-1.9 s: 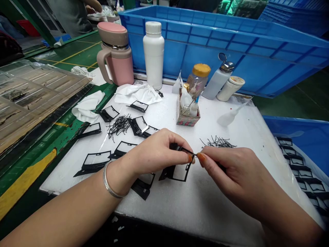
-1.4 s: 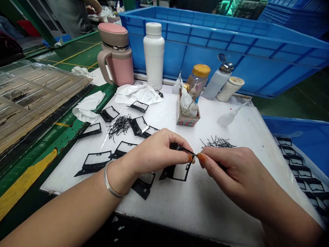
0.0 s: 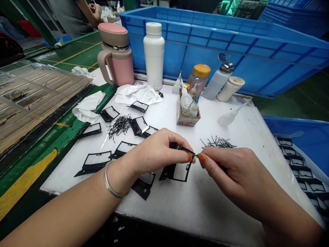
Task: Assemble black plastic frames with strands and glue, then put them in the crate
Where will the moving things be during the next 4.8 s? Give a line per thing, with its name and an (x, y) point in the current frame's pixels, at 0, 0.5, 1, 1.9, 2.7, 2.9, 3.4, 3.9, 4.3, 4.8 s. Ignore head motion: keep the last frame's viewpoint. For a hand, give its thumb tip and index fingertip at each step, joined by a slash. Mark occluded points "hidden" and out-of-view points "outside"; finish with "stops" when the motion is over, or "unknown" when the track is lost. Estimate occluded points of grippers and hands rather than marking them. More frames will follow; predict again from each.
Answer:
black plastic frame: (176, 167) (176, 167) (176, 167) (176, 167) (182, 173) (183, 176) (183, 178) (182, 177) (184, 177) (196, 171)
metal tweezers with dark handle: (220, 167) (220, 167) (220, 166) (222, 166) (216, 172) (219, 177) (220, 171) (218, 170) (219, 170) (230, 160)
left hand: (196, 159)/(198, 160) (196, 159)/(197, 160) (196, 159)/(197, 161) (196, 160)/(197, 161) (199, 147)/(193, 154) (193, 132)/(187, 146) (194, 130)/(179, 149) (197, 129)/(179, 150) (197, 134)/(182, 149) (199, 148)/(197, 162)
right hand: (200, 159)/(216, 175) (199, 158)/(216, 175) (199, 158)/(216, 175) (201, 158)/(216, 176) (194, 171)/(210, 187) (194, 179)/(208, 193) (195, 175)/(207, 188) (193, 174)/(205, 187) (195, 174)/(209, 186) (205, 158)/(211, 171)

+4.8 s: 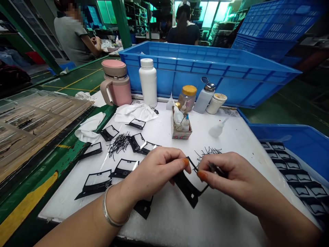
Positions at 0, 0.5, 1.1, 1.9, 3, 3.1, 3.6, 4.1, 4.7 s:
left hand: (190, 162)/(191, 175) (187, 160)/(193, 172) (186, 162)/(192, 175) (185, 165)/(190, 178) stops
right hand: (197, 170)/(204, 182) (203, 165)/(189, 157) (201, 170)/(195, 166) (202, 169)/(194, 166) (203, 169)/(194, 167) stops

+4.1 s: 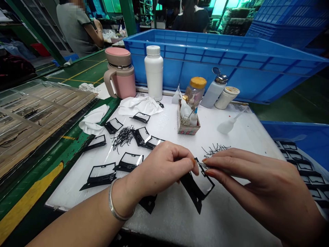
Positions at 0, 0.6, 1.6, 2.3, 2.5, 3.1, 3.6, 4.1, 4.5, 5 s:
black plastic frame: (197, 185) (197, 185) (197, 186) (197, 186) (197, 186) (198, 186) (202, 179) (203, 185) (200, 182) (198, 177)
metal tweezers with dark handle: hidden hidden hidden hidden hidden hidden (239, 169) (245, 185) (241, 183) (240, 178)
left hand: (194, 164)/(200, 176) (193, 163)/(199, 177) (194, 164)/(199, 177) (193, 164)/(199, 177) (194, 165)/(199, 178) (194, 163)/(199, 177) (205, 160)/(199, 169) (188, 136)/(189, 153) (187, 141)/(191, 153) (196, 147)/(192, 155)
right hand: (214, 169)/(204, 167) (212, 169)/(204, 167) (213, 169)/(205, 168) (213, 169)/(206, 168) (213, 170)/(206, 169) (219, 159)/(212, 157) (210, 167)/(213, 181) (212, 174)/(219, 187) (208, 171)/(215, 184) (206, 169)/(211, 179)

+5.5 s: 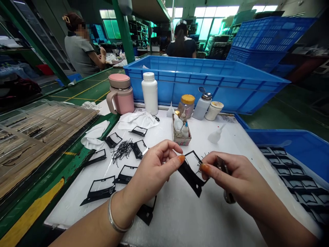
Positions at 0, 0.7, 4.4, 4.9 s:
metal tweezers with dark handle: (225, 178) (227, 182) (249, 134) (247, 146)
left hand: (185, 156)/(182, 155) (185, 160)/(185, 145) unknown
right hand: (199, 163)/(203, 176) (202, 158)/(202, 172) (235, 136)/(234, 138) unknown

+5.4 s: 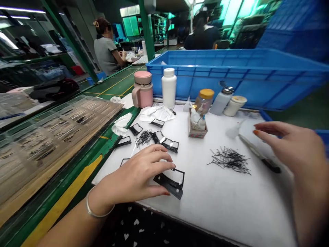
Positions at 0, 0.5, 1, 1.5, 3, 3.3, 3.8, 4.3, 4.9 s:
black plastic frame: (171, 181) (219, 152) (213, 153) (214, 143) (190, 124) (194, 128) (196, 130) (197, 131) (200, 133)
translucent glue squeeze bottle: (233, 132) (233, 132) (233, 132) (233, 132) (233, 132) (236, 128) (250, 139) (249, 142) (241, 145)
left hand: (172, 192)/(178, 169) (222, 161)/(221, 142) (217, 164)/(216, 139) (219, 155)/(214, 132) (189, 117)/(199, 117) (193, 121)/(202, 118) (201, 126)/(205, 120) (205, 126)/(208, 121) (209, 135)/(211, 123)

